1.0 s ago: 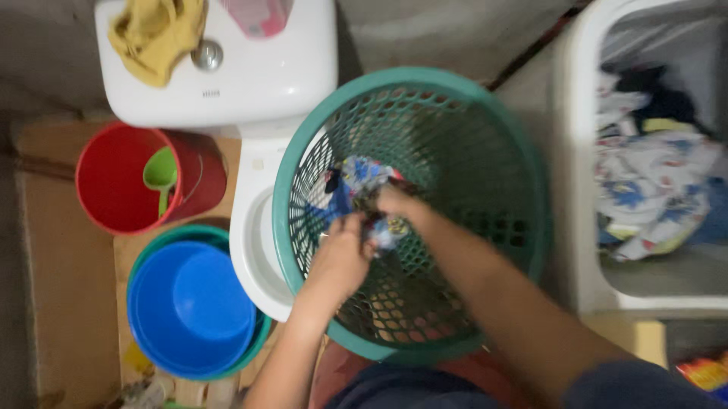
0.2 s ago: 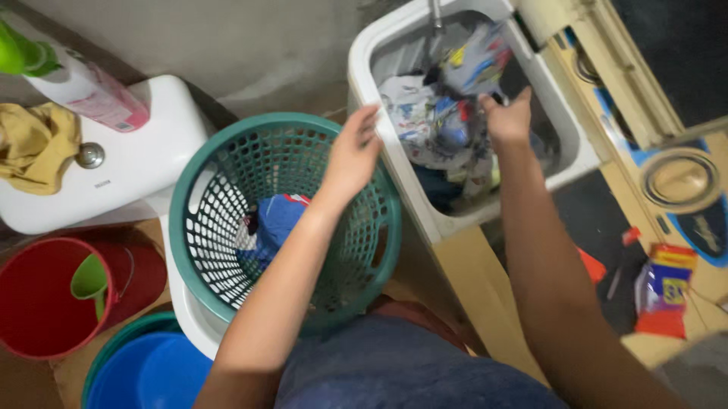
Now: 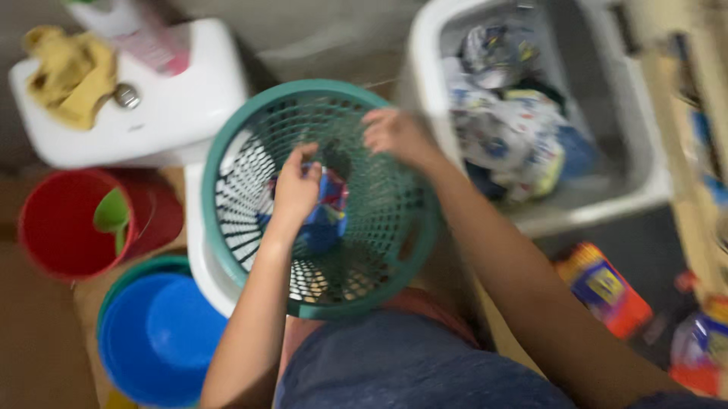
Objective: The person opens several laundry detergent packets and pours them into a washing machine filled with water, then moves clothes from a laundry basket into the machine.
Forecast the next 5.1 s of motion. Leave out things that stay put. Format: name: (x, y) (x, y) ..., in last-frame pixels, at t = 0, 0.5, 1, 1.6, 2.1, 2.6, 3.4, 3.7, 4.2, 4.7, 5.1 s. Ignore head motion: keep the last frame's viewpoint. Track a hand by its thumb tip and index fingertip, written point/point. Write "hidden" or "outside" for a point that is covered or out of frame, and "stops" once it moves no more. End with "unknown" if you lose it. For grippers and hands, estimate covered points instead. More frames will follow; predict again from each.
blue and red printed garment: (328, 195) (315, 188) (399, 143) (509, 98) stops
plain blue garment: (318, 235) (318, 235) (318, 235) (318, 235) (317, 222) (304, 202) (537, 126) (529, 149) stops
small white and navy clothes: hidden hidden hidden hidden hidden hidden (305, 205) (305, 205) (297, 199) (291, 229) (324, 202)
left hand: (320, 165)/(318, 146) (291, 226)/(282, 206) (386, 153)/(381, 115) (361, 153)/(361, 141) (289, 245)/(285, 235) (290, 222)/(269, 202) (493, 119)/(492, 60) (347, 166)/(343, 148) (271, 260)/(274, 247) (274, 256)/(276, 241) (289, 239)/(285, 232)
right hand: (380, 137)/(374, 127) (308, 226)/(310, 202) (457, 126)/(452, 130) (434, 145)/(429, 132) (301, 226)/(294, 194) (312, 203)/(305, 190) (611, 130)/(638, 106) (401, 152)/(395, 141) (303, 215)/(301, 189) (281, 239)/(293, 222) (335, 203)/(325, 186)

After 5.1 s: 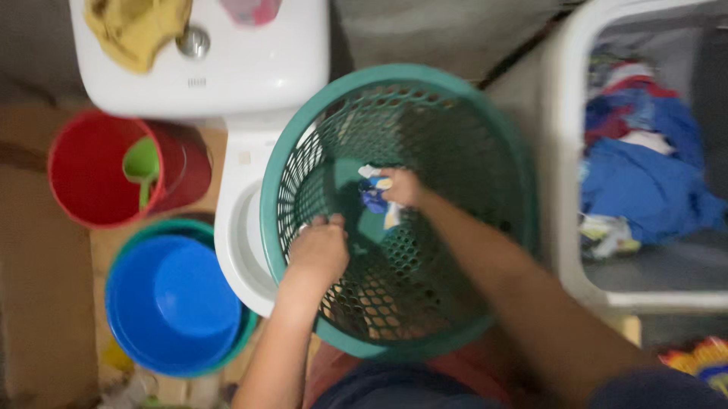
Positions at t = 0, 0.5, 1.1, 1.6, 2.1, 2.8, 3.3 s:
small white and navy clothes: (380, 193) (647, 165) (521, 167) (531, 172) (531, 165) hidden hidden
left hand: (343, 235)/(338, 224) (575, 189)/(580, 172) (574, 151)/(587, 128) (571, 154)/(590, 144) (571, 148)/(595, 138) (476, 167)/(480, 160) (466, 167)/(467, 160)
right hand: (385, 193)/(377, 173) (597, 181)/(651, 146) (496, 191)/(520, 164) (551, 165)/(556, 155) (541, 167)/(570, 145) (491, 193)/(498, 187) (491, 192)/(494, 192)

